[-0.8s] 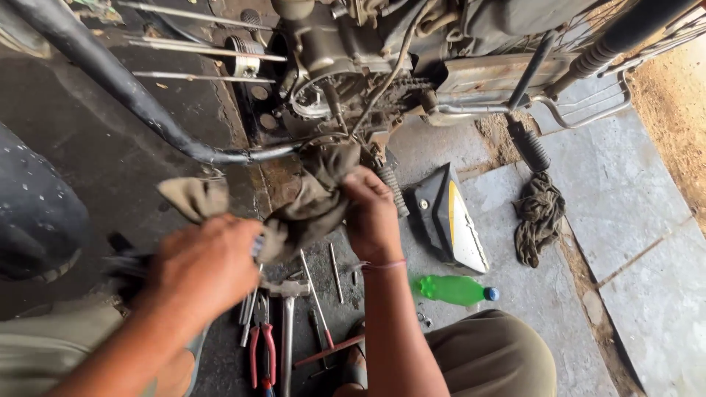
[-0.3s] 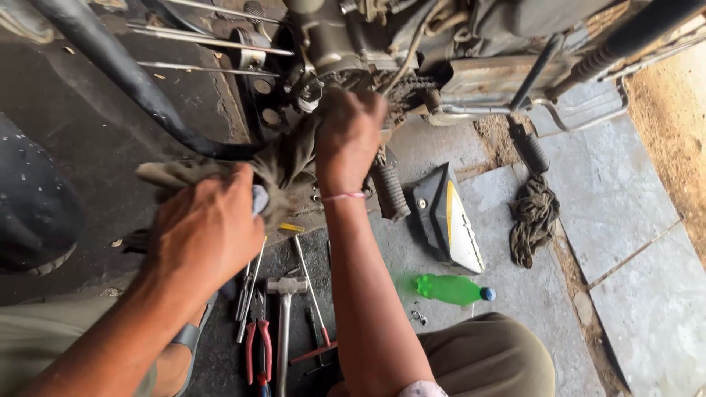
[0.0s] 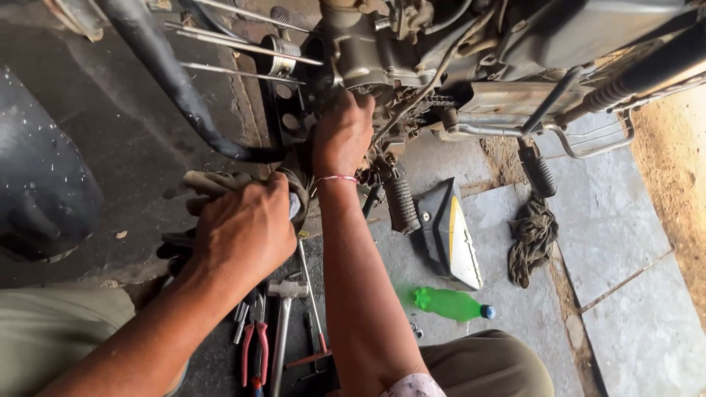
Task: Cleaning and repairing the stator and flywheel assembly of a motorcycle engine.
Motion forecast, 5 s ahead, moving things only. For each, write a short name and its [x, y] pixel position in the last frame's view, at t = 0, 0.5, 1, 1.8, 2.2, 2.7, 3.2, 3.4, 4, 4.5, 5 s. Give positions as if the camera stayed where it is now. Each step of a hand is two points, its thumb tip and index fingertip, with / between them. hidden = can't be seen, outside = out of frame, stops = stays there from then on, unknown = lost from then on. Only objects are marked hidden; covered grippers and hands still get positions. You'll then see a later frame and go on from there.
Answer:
olive-brown cleaning rag: [289, 179] [300, 170] [298, 165] [296, 166] [290, 169] [297, 170] [294, 173] [294, 168] [297, 167] [301, 173] [303, 177]
left hand: [274, 212]/[271, 179] [273, 220]/[272, 198] [275, 219]/[275, 203] [273, 227]/[277, 205] [278, 228]/[279, 211] [282, 228]/[285, 205] [286, 223]/[290, 209] [287, 224]/[288, 213] [289, 231]/[289, 211] [284, 227]/[284, 221] [271, 225]/[269, 201]
right hand: [335, 102]/[334, 95] [319, 114]/[320, 98] [321, 128]/[338, 93] [311, 115]/[316, 92] [311, 126]/[327, 95] [314, 130]/[318, 99] [316, 128]/[320, 103] [321, 118]/[325, 114] [314, 125]/[322, 89] [332, 117]/[330, 113] [335, 109]/[332, 113]

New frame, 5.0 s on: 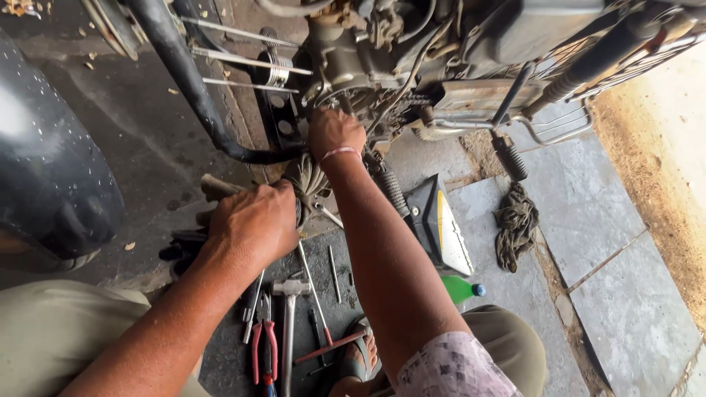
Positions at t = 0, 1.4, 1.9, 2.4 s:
olive-brown cleaning rag: [302, 179] [307, 289] hidden hidden
black finned engine cylinder block: [223, 237] [250, 305] hidden hidden
left hand: [278, 220]/[274, 200] [276, 307]/[285, 274] unknown
right hand: [326, 117]/[323, 122] [334, 309]/[346, 267] unknown

